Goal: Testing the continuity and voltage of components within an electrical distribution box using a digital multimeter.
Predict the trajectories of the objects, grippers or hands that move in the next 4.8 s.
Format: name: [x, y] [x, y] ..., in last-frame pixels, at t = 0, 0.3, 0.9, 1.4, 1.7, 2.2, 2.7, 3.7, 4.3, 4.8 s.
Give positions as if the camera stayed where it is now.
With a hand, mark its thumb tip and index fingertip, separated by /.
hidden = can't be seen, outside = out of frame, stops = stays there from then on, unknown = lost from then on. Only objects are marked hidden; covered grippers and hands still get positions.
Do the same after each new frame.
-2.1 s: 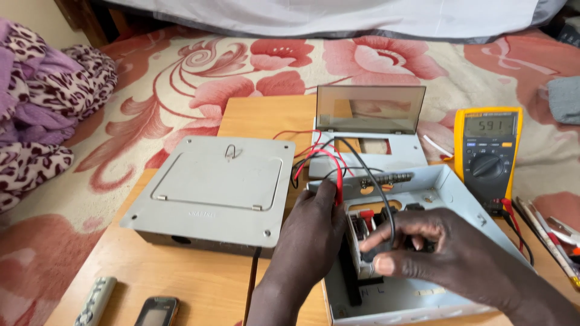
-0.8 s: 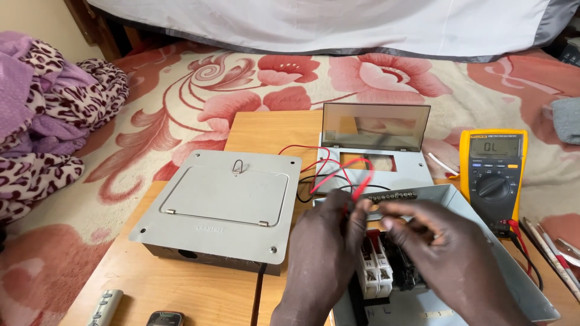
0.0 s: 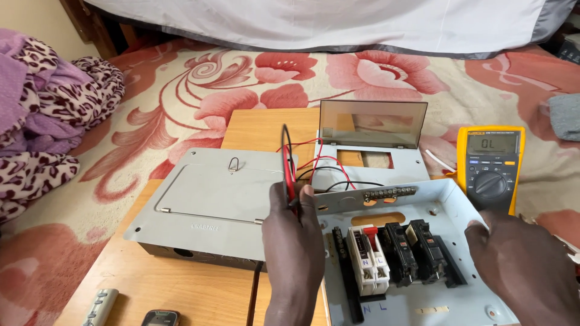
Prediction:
open light-blue distribution box with breakers: [412, 258] [401, 234] [404, 220] [404, 217] [403, 216] [402, 216] [400, 215] [402, 215] [398, 212] [397, 211]
red multimeter probe with lead: [290, 181] [263, 174] [253, 173] [270, 174] [272, 174] [273, 174] [274, 175] [275, 177] stops
black multimeter probe with lead: [294, 190] [276, 186] [269, 180] [283, 190] [284, 191] [284, 193] [285, 194] [286, 192] [288, 198] [288, 199]
left hand: [303, 188]/[303, 198] [281, 173]/[290, 180] [269, 172]/[279, 172] [289, 177]/[294, 170] [289, 177]/[298, 171] [290, 179]/[297, 174] [290, 182]/[297, 175] [291, 186]/[298, 176] stops
right hand: [479, 225]/[484, 236] [482, 206]/[485, 208] [493, 205]/[505, 196] [492, 207]/[509, 196] [492, 206]/[509, 193] [490, 203]/[509, 194] [490, 203]/[505, 193] [486, 199]/[496, 188] [481, 191]/[494, 181] [478, 187]/[481, 190]

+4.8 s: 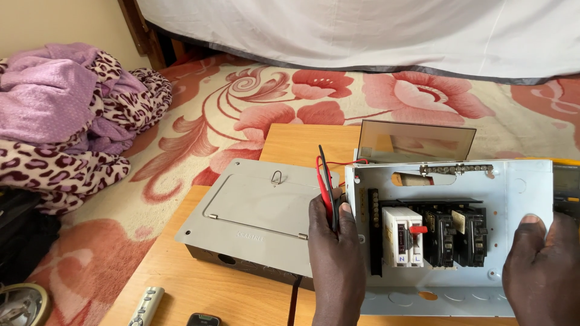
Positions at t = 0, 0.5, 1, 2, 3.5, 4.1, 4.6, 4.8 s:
open light-blue distribution box with breakers: [447, 237] [446, 237] [446, 237] [451, 236] [453, 234] [448, 236] [448, 245] [451, 254]
red multimeter probe with lead: [325, 197] [324, 194] [325, 194] [321, 200] [321, 198] [335, 201] [343, 207] [345, 208]
black multimeter probe with lead: [335, 216] [334, 214] [334, 215] [332, 216] [329, 217] [346, 216] [359, 226] [360, 230]
left hand: [341, 206]/[346, 194] [340, 207]/[345, 196] [339, 206]/[347, 197] [338, 206]/[339, 198] [337, 200]/[344, 196] [359, 202]/[349, 198] [358, 219]/[357, 209] [354, 225]/[353, 224]
right hand: [534, 220]/[537, 223] [534, 220]/[539, 216] [535, 223]/[545, 235] [537, 228]/[547, 224] [539, 232]/[547, 231] [533, 221]/[529, 230] [535, 230]/[534, 250] [536, 235]/[537, 255]

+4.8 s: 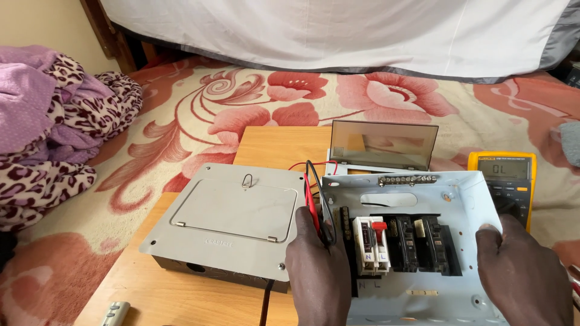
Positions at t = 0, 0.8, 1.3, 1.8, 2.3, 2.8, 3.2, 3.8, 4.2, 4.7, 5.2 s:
open light-blue distribution box with breakers: [413, 249] [410, 269] [407, 272] [404, 278] stops
red multimeter probe with lead: [313, 210] [316, 215] [321, 208] [400, 233] [368, 207] [368, 212] [367, 212] [356, 215] [357, 216] [357, 211] [362, 217]
black multimeter probe with lead: [328, 231] [338, 243] [330, 229] [425, 243] [435, 259] [432, 252] [469, 231] [438, 274] [433, 280] [435, 279] [431, 277]
left hand: [321, 226]/[322, 225] [317, 266]/[316, 242] [327, 217]/[314, 204] [409, 246]/[397, 244] [381, 204]/[387, 242] [381, 221]/[377, 238] [382, 217]/[367, 249] [368, 217]/[365, 235] [371, 223]/[365, 241] [368, 211]/[367, 231] [373, 222]/[366, 240]
right hand: [492, 227]/[494, 245] [479, 245]/[487, 268] [462, 241]/[475, 259] [405, 239]/[384, 219] [475, 206]/[429, 231] [447, 227]/[440, 248] [454, 234]/[436, 226] [423, 276]/[419, 282] [417, 283]/[415, 275] [420, 283]/[417, 284] [418, 282]/[415, 277]

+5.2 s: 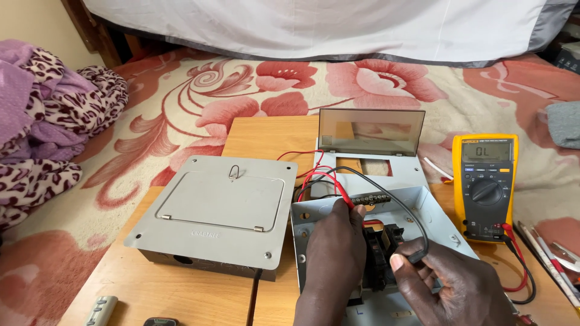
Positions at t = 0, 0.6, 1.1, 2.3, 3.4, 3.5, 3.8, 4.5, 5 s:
black multimeter probe with lead: [414, 257] [418, 251] [420, 249] [419, 267] [458, 256] [461, 255] [461, 250] [455, 254] [452, 253]
left hand: [358, 207]/[352, 225] [361, 206]/[351, 227] [362, 214]/[349, 229] [365, 217]/[354, 231] stops
right hand: [402, 263]/[399, 259] [402, 257]/[401, 260] [404, 255]/[400, 257] [400, 268]/[400, 278] [444, 251]/[432, 262] [446, 255]/[435, 260] [445, 250]/[437, 259] [439, 252]/[431, 263] [434, 252]/[430, 268]

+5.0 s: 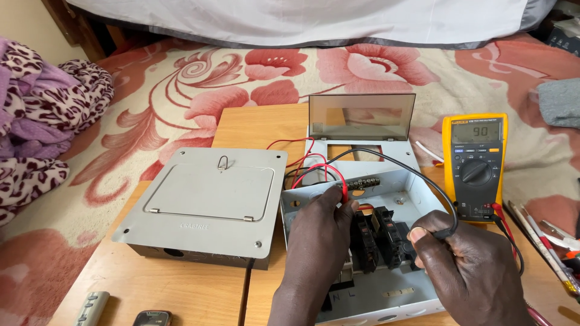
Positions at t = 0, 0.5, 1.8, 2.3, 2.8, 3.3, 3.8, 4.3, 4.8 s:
black multimeter probe with lead: [440, 234] [437, 232] [421, 220] [440, 238] [438, 245] [433, 238] stops
right hand: [423, 234]/[418, 249] [420, 233]/[415, 246] [405, 224]/[404, 233] [420, 238]/[415, 237] [415, 244]/[408, 245] [407, 241]/[406, 247] [411, 241]/[407, 250] [411, 242]/[408, 245] [400, 235]/[397, 223]

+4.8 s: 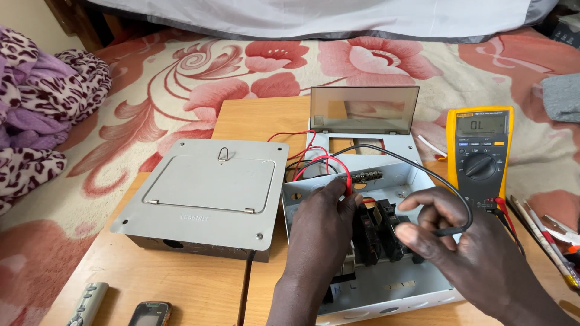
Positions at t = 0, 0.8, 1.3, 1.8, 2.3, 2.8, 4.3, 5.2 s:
black multimeter probe with lead: [440, 233] [428, 236] [428, 236] [428, 236] [428, 236] [428, 236] [410, 248] [405, 250]
right hand: [404, 229]/[400, 217] [512, 208]/[422, 194] [402, 209]/[387, 189] [389, 201]/[382, 202] [391, 195]/[418, 220] [403, 208]/[388, 205] [390, 255]/[378, 249] [402, 263]/[385, 208]

